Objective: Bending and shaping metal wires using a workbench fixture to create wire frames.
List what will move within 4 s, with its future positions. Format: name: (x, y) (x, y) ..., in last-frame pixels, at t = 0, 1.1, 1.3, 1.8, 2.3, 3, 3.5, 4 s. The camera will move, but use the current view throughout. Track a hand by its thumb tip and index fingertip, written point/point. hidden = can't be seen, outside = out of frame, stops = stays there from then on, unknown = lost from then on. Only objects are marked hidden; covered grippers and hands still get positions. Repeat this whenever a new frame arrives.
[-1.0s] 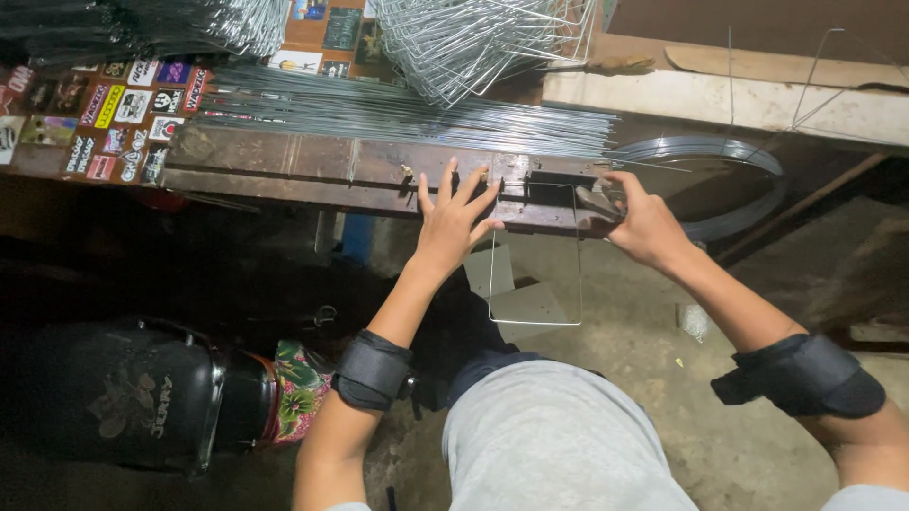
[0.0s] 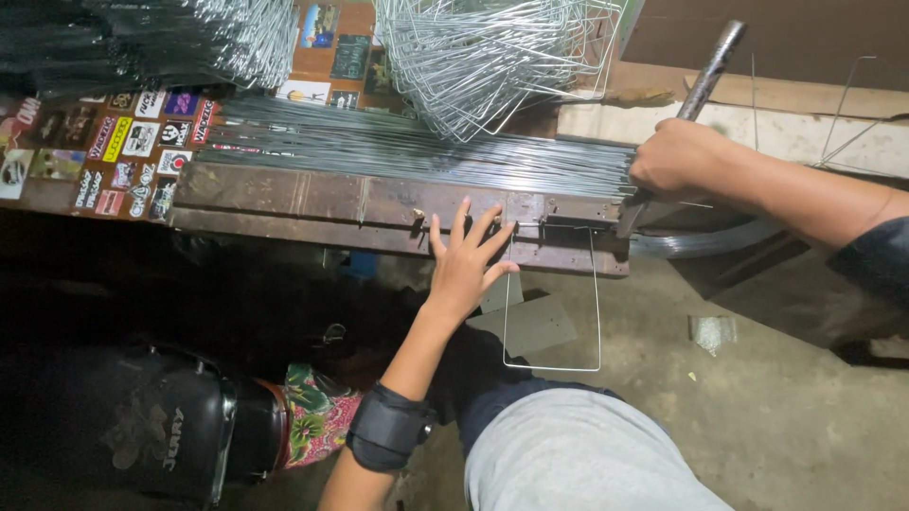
square bent wire frame: (552, 298) (551, 288) (549, 290) (552, 288) (557, 288) (549, 291) (553, 297) (585, 263)
dark metal bending lever: (685, 122) (670, 139) (694, 170) (653, 225) (644, 237) (613, 300) (622, 317) (666, 294)
left hand: (517, 270)/(511, 228) (516, 265)/(509, 223) (515, 266)/(509, 224) (515, 264)/(510, 222) (519, 263)/(514, 222) (522, 263)/(513, 216) (517, 255)/(511, 218) (517, 227)/(510, 188)
right hand: (658, 178)/(669, 176) (655, 190)/(656, 184) (674, 218)/(679, 208) (664, 253)/(680, 252) (655, 263)/(667, 265) (618, 319)/(594, 308) (599, 331)/(593, 331) (638, 298)/(631, 301)

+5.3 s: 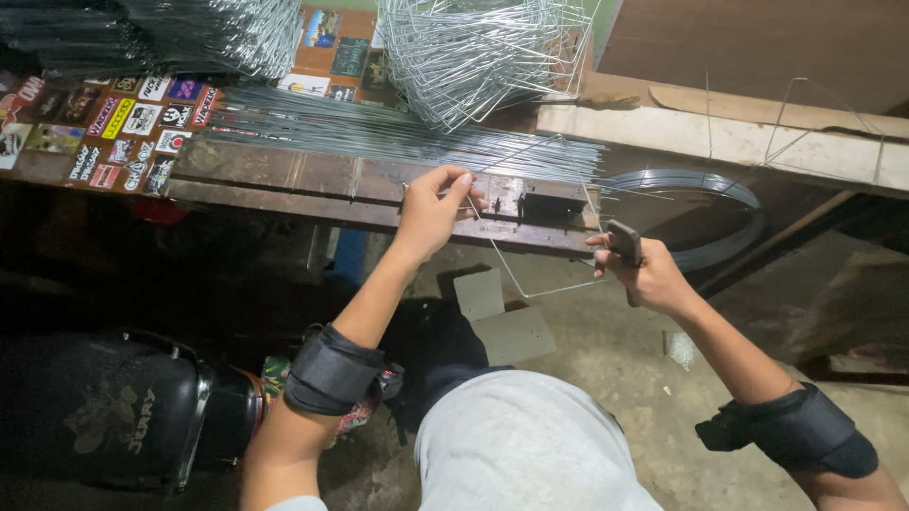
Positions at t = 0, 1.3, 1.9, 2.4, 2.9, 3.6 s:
square bent wire frame: (537, 216) (549, 222) (554, 218) (552, 217) (543, 210) outside
dark metal bending lever: (626, 255) (634, 250) (640, 242) (637, 239) (637, 231) (652, 160)
left hand: (468, 177)/(476, 181) (481, 178)/(488, 184) (481, 185)/(491, 184) (476, 183)/(485, 184) (466, 181)/(476, 184) outside
right hand: (598, 255)/(590, 250) (607, 252)/(600, 252) (614, 242)/(608, 239) (611, 234)/(606, 235) (612, 223)/(605, 218) (628, 158)/(621, 151)

